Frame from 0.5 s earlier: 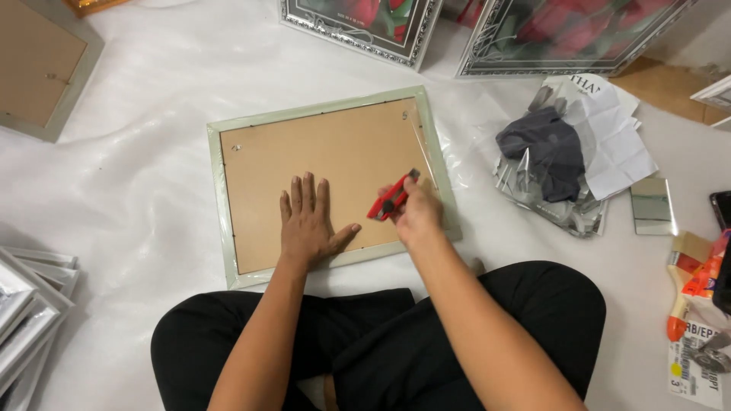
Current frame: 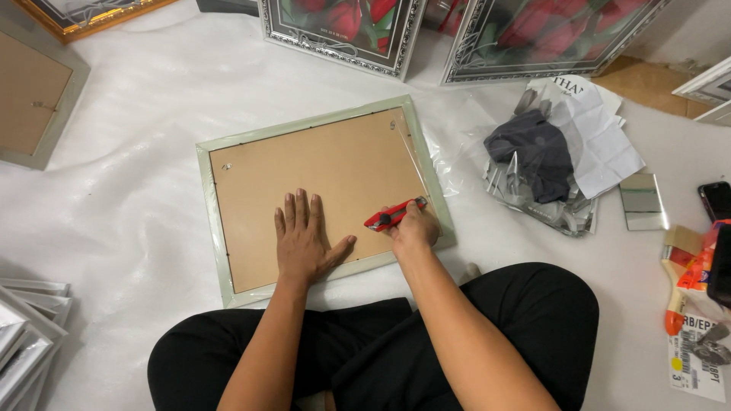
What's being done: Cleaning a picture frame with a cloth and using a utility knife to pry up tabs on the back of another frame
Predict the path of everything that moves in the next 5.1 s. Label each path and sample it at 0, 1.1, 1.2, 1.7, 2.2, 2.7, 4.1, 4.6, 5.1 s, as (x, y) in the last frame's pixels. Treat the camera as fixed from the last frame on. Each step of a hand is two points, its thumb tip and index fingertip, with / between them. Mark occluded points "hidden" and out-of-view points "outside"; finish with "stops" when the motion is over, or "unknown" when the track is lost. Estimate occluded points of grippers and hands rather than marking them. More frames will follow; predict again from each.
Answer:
red utility knife: (395, 213) (430, 186) (432, 187) (424, 185) (428, 181) (386, 165) (392, 137) (417, 119) (408, 125)
right hand: (417, 198)/(411, 204) (422, 204)/(443, 195) (424, 201)/(446, 195) (427, 199)/(440, 196) (435, 193)/(444, 194) (395, 146)/(390, 150) (378, 109)/(379, 123) (410, 139)/(425, 139) (413, 138)/(424, 140)

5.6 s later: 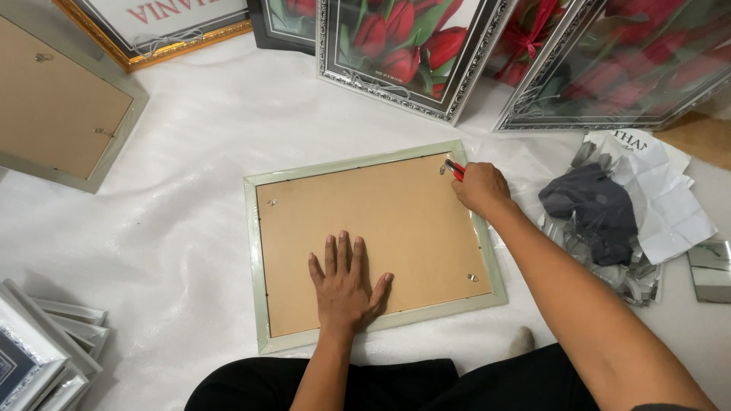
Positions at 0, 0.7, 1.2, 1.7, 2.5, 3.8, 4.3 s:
red utility knife: (456, 170) (470, 220) (502, 270) (523, 303) hidden hidden (537, 316)
left hand: (389, 274)/(360, 240) (369, 264)/(342, 232) (265, 275)/(247, 264) (266, 280)/(253, 268) (266, 282)/(255, 272) (265, 279)/(251, 267) (265, 276)/(252, 272)
right hand: (460, 185)/(469, 186) (463, 236)/(462, 215) (490, 284)/(505, 291) (490, 284)/(505, 291) (469, 286)/(492, 285) (471, 289)/(504, 288) (481, 262)/(496, 278)

